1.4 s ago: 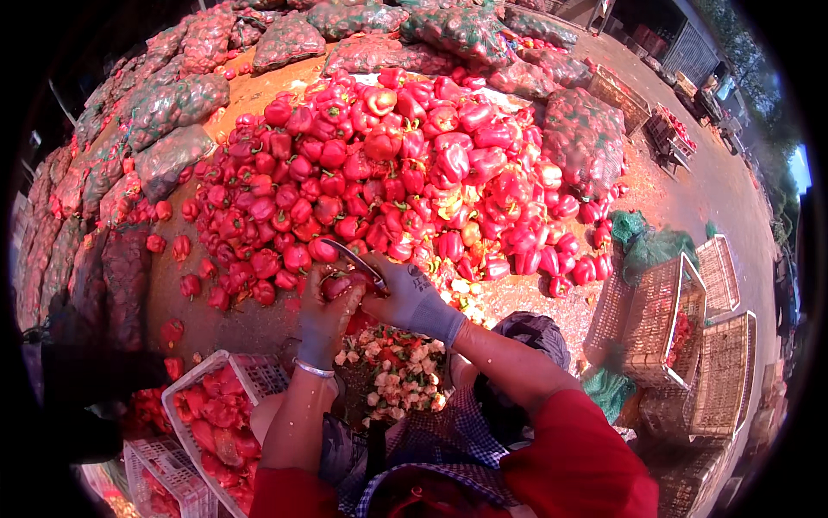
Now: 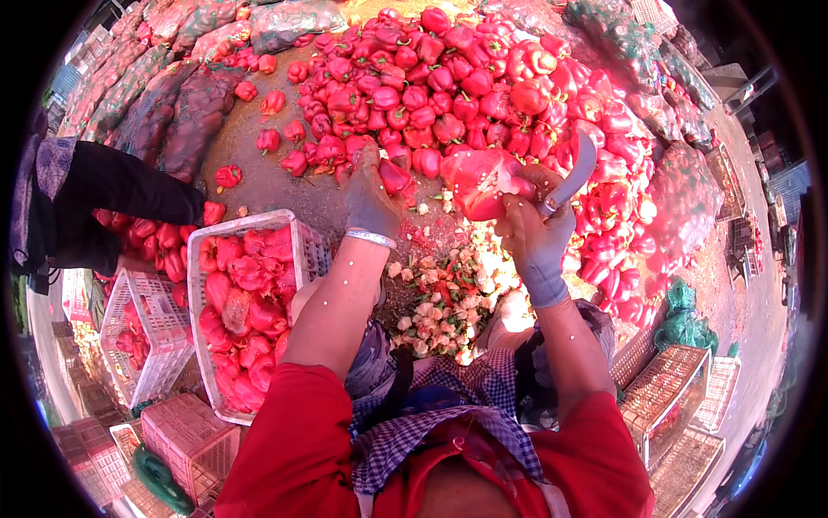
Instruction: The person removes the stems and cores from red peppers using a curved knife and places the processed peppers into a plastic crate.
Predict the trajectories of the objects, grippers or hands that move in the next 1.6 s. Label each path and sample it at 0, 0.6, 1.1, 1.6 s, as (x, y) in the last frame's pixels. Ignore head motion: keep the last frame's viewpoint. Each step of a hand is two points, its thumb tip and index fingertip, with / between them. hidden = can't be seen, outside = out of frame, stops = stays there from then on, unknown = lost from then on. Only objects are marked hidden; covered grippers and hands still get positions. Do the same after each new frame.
curved knife: (569, 181) (513, 161) (476, 196) (538, 166)
red bell pepper: (483, 181) (455, 190) (455, 200) (451, 185)
left hand: (385, 145)/(381, 147) (458, 192)/(447, 172) (462, 211)/(454, 181) (453, 185)/(446, 172)
right hand: (506, 198)/(517, 171) (478, 193)/(488, 175) (479, 206)/(485, 191) (517, 190)/(516, 194)

